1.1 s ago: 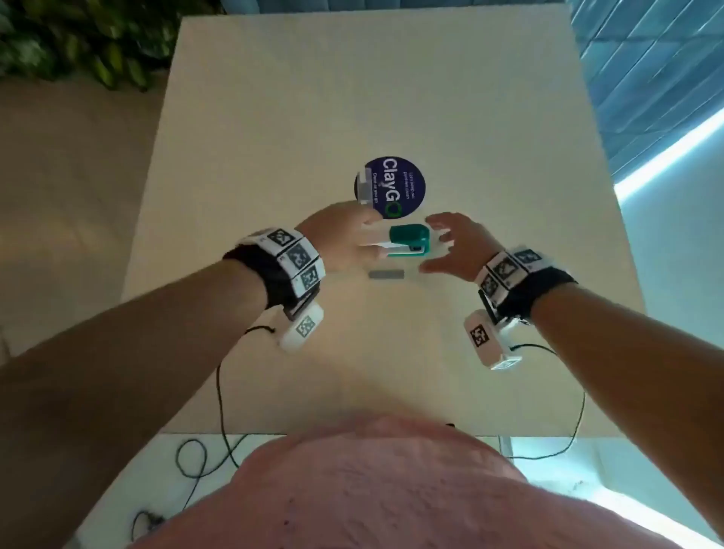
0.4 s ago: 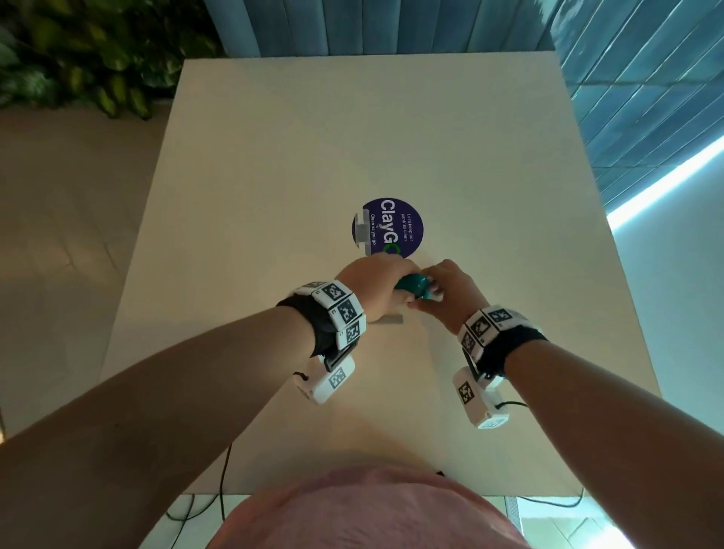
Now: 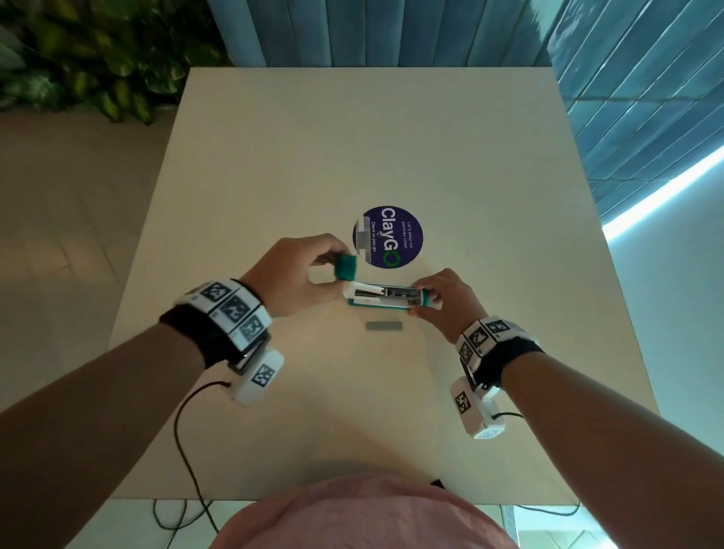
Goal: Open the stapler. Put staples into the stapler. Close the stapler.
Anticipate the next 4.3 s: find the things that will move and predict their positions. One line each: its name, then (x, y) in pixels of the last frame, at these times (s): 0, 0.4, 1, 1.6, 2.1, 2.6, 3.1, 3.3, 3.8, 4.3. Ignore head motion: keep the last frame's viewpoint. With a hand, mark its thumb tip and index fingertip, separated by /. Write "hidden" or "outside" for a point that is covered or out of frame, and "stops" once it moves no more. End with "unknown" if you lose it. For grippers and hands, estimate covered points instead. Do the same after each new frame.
teal and white stapler: (385, 294) (365, 297) (365, 298) (360, 298) (360, 297) (360, 298) (362, 299) (363, 299) (374, 301) (400, 299)
gray strip of staples: (384, 326) (384, 326) hidden hidden hidden hidden hidden (398, 298) (399, 300) hidden
left hand: (346, 287)/(351, 261) (288, 313)/(291, 296) (287, 314)/(293, 294) (287, 312)/(292, 292) (287, 312)/(293, 292) (288, 312)/(293, 292) (289, 313)/(294, 293) (288, 313)/(294, 292) (320, 294)/(325, 269) (405, 307)/(407, 289)
right hand: (410, 310)/(413, 287) (412, 311)/(413, 288) (373, 352)/(368, 324) (389, 294)/(386, 297) (394, 292)/(391, 293) (395, 291)/(385, 292) (398, 303)/(380, 285) (404, 303)/(391, 284) (410, 308)/(405, 291) (409, 310)/(411, 292)

